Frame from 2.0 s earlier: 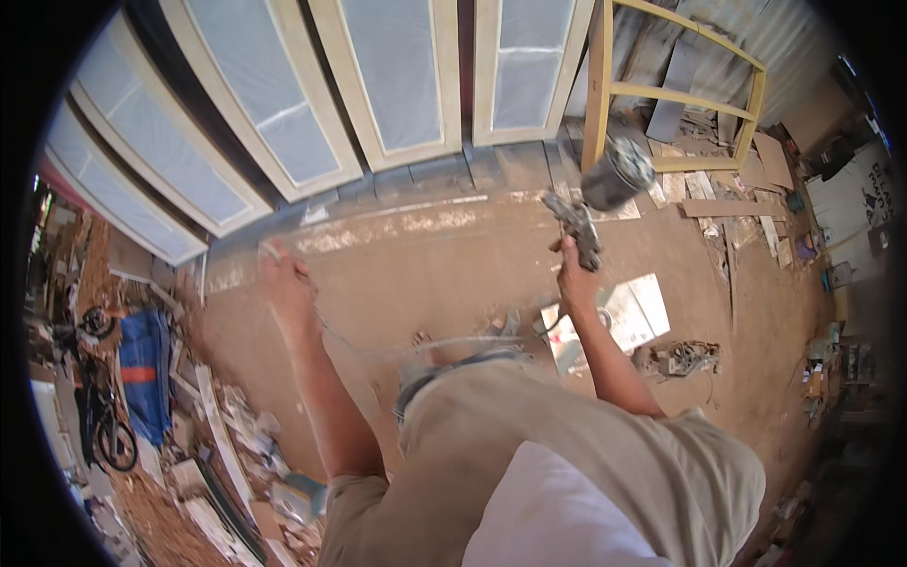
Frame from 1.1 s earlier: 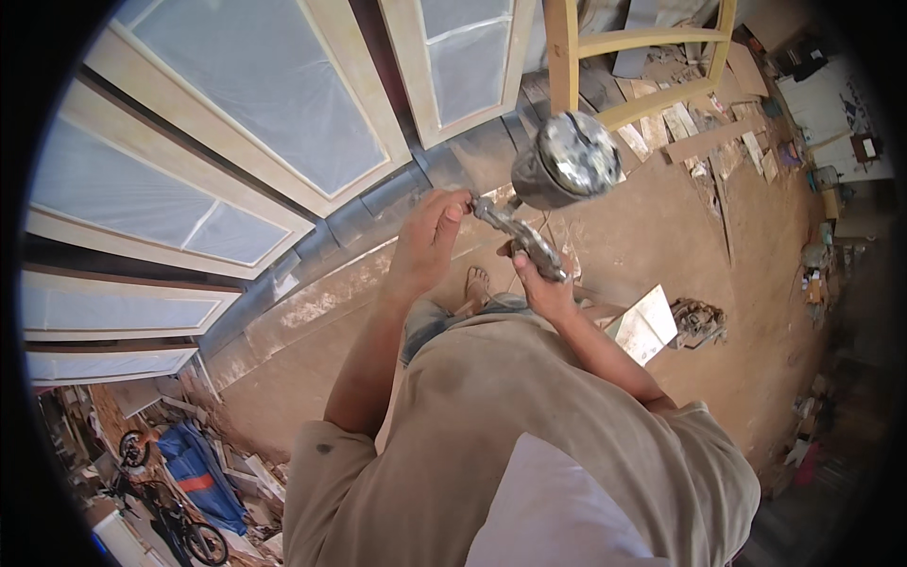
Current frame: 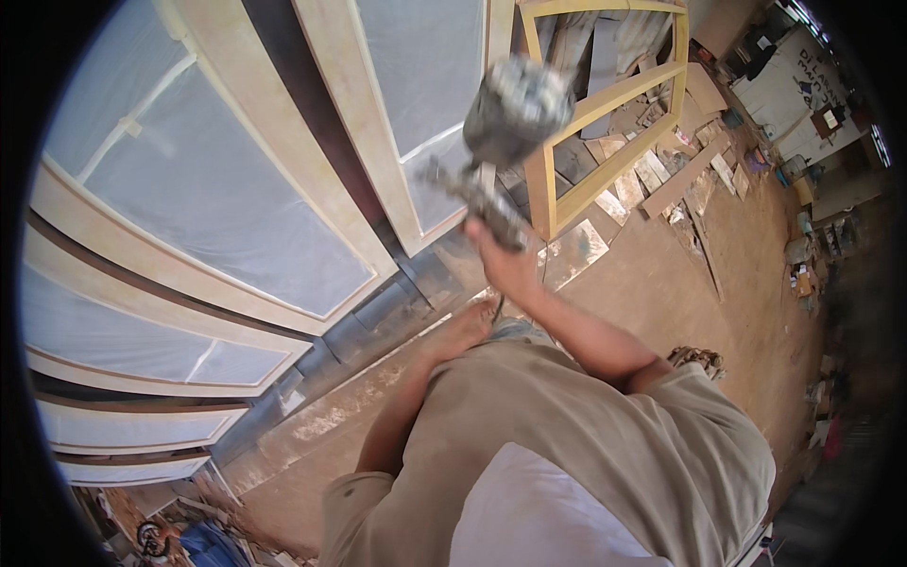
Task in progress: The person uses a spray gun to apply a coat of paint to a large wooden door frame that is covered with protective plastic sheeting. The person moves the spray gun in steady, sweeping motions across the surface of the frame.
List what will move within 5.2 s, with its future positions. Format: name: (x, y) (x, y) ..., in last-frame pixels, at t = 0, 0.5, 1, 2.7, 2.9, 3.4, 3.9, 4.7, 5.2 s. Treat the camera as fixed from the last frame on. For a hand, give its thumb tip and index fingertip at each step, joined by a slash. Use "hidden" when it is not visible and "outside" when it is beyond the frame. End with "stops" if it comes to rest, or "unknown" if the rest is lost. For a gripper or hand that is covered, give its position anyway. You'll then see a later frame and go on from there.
metal spray gun with paint cup: (485, 187) (610, 59) (528, 149) (549, 201) (553, 209) (549, 217) (547, 218) (398, 203) (199, 6)
thin green air hose: (499, 306) (558, 245) (506, 317) (529, 221) (532, 227) (526, 236) (524, 237) (483, 321) (403, 213)
left hand: (490, 323)/(492, 308) (439, 364)/(438, 371) (444, 415)/(445, 417) (471, 152)/(475, 129) (476, 144)/(474, 120) (482, 140)/(475, 124) (470, 162)/(477, 142) (489, 324)/(483, 315) (410, 404)/(410, 407)
right hand: (468, 225)/(467, 216) (597, 73)/(594, 79) (518, 162)/(522, 170) (544, 209)/(543, 212) (549, 215)/(547, 221) (545, 226)/(548, 226) (545, 225)/(546, 227) (415, 222)/(412, 215) (191, 42)/(208, 48)

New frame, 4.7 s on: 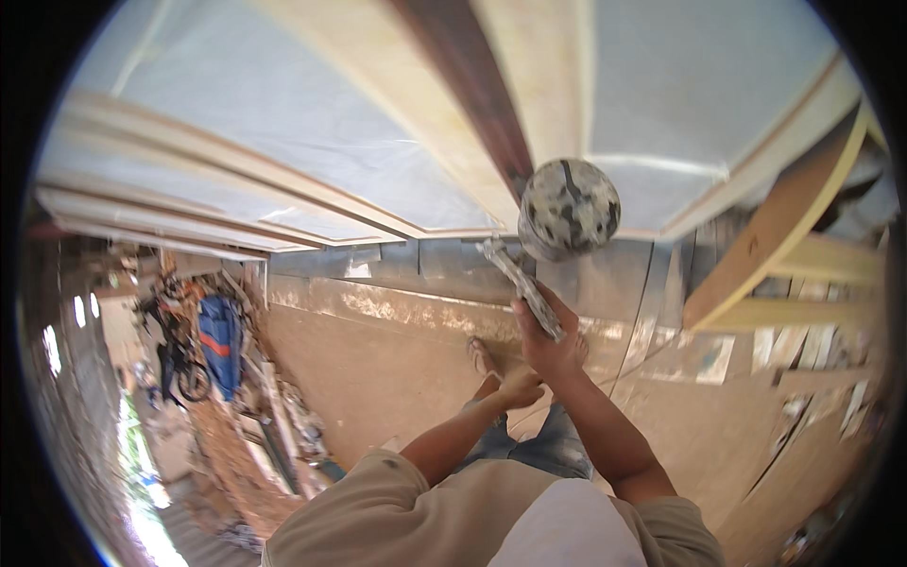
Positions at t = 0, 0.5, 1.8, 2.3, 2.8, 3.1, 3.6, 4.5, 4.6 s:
thin green air hose: (546, 380) (558, 215) (831, 232) (822, 222) (819, 221) (825, 225) (794, 246) (781, 258) (784, 244)
left hand: (547, 389)/(552, 373) (432, 380)/(432, 380) (464, 362)/(471, 345) (494, 361)/(504, 342) (492, 378)/(489, 370) (500, 383)/(499, 374) (495, 394)/(491, 386) (494, 405)/(493, 392) (493, 404)/(491, 394)

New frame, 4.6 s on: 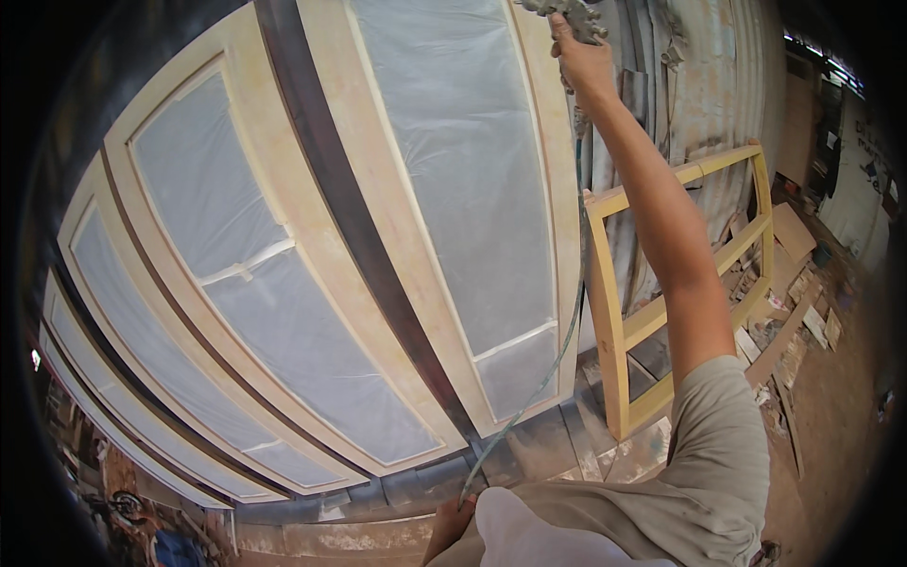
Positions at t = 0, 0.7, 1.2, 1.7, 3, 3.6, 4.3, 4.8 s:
metal spray gun with paint cup: (574, 14) outside outside hidden (142, 112) (136, 146) (125, 170) (145, 119)
thin green air hose: (574, 320) (591, 308) (570, 316) (492, 326) (421, 403) (414, 400) (402, 405) (395, 395)
left hand: (474, 498)/(472, 502) (474, 501)/(473, 502) (472, 504)/(471, 503) (431, 526)/(432, 528) (347, 559)/(354, 560) stops
right hand: (553, 17)/(555, 43) (596, 0)/(602, 28) outside/(504, 4) (245, 8)/(273, 34) (128, 123)/(156, 144) (121, 157)/(150, 176) (117, 192)/(145, 196) (120, 126)/(149, 135)

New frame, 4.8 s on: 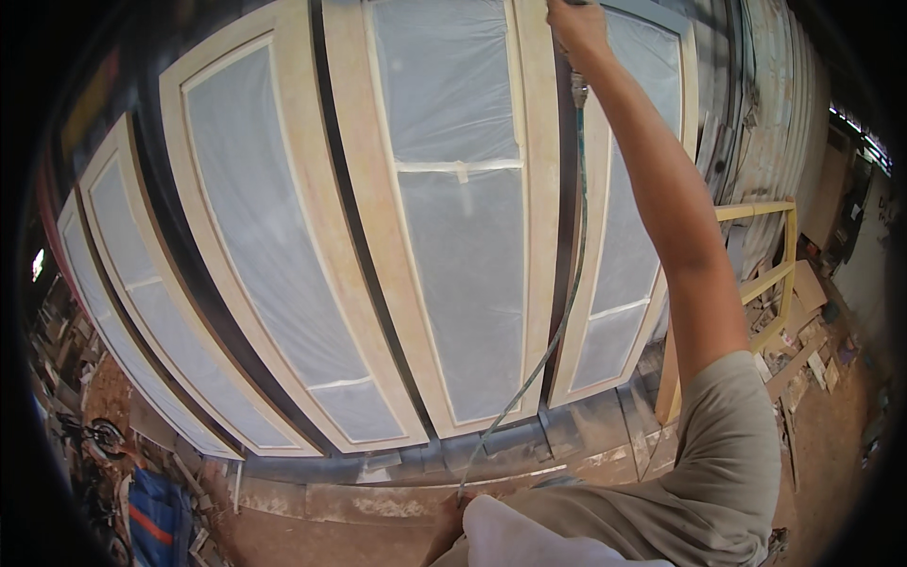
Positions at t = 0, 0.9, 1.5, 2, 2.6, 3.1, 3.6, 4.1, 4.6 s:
metal spray gun with paint cup: (574, 3) hidden hidden (254, 27) (161, 127) (211, 96) (190, 130) (210, 117) (181, 110)
thin green air hose: (564, 320) (414, 330) (366, 335) (389, 354) (336, 364) (349, 373) (328, 376) (327, 375) (300, 359)
left hand: (471, 496)/(472, 500) (341, 523)/(345, 527) (302, 509)/(309, 515) (288, 487)/(294, 492) (254, 483)/(258, 486) (251, 478)/(256, 482) (248, 478)/(253, 483) (246, 479)/(250, 484) (223, 473)/(229, 478)
right hand: outside/(544, 9) (263, 11)/(285, 34) (154, 84)/(170, 99) (236, 30)/(256, 57) (148, 134)/(169, 146) (203, 101)/(223, 124) (183, 146)/(200, 155) (197, 134)/(225, 133) (175, 125)/(198, 131)

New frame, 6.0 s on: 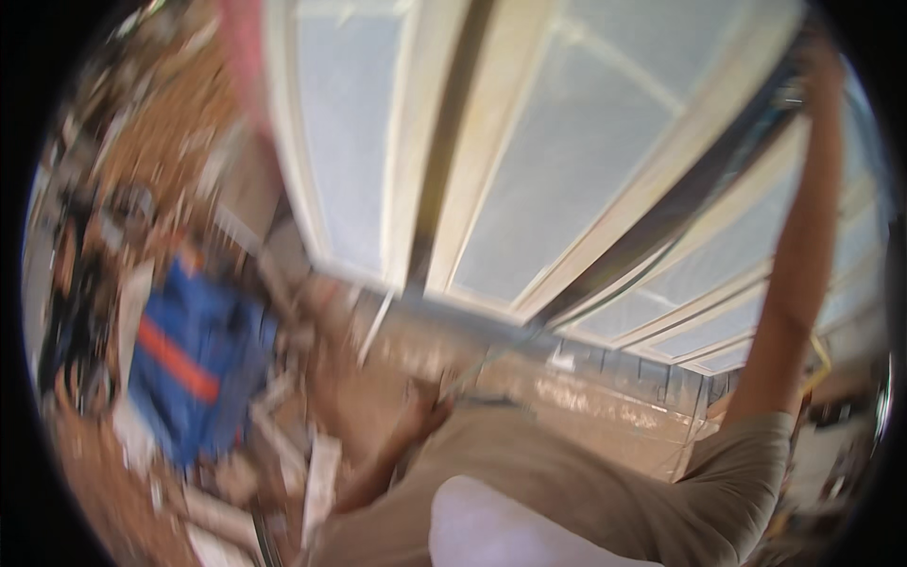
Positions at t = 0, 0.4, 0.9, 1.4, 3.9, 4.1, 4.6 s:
thin green air hose: (645, 272) (619, 265) (520, 202) (565, 232) (438, 179) (410, 185) (425, 198)
left hand: (450, 401)/(445, 396) (410, 359)/(406, 363) (315, 291)/(315, 297) (344, 297)/(342, 304) (264, 317)/(270, 321) (258, 319)/(260, 324) (258, 318)/(260, 322)

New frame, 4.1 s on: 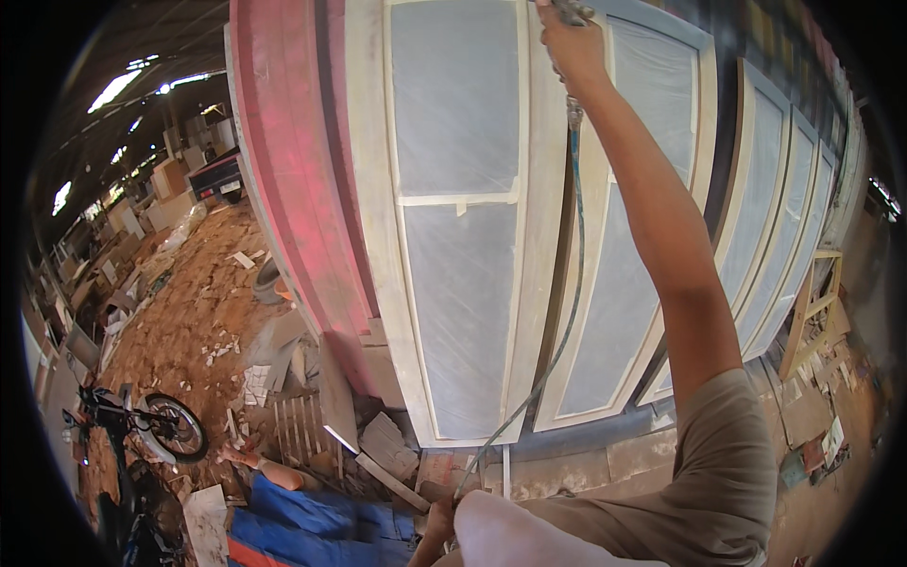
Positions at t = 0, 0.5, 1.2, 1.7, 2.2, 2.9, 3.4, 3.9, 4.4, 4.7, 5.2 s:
metal spray gun with paint cup: (570, 10) (600, 12) (550, 17) (575, 31) (567, 48) (569, 36) (549, 10) (588, 254) (528, 471) (508, 474) (517, 469)
thin green air hose: (567, 332) (583, 337) (562, 332) (568, 334) (555, 348) (560, 342) (553, 327) (520, 441) (510, 551) (518, 560) (502, 559)
left hand: (465, 499)/(461, 504) (458, 498)/(453, 503) (452, 500)/(445, 503) (448, 500)/(442, 502) (447, 500)/(441, 501) (449, 500)/(443, 500) (452, 498)/(446, 496) (438, 531)/(434, 539) outside/(461, 564) outside/(484, 564) outside
right hand: (550, 1)/(551, 27) outside/(567, 14) (523, 12)/(527, 33) (547, 40)/(561, 60) (543, 58)/(554, 78) (540, 41)/(562, 61) (516, 1)/(524, 19) (564, 260)/(565, 252) (520, 484)/(521, 481) (504, 483)/(505, 487) (507, 474)/(510, 479)

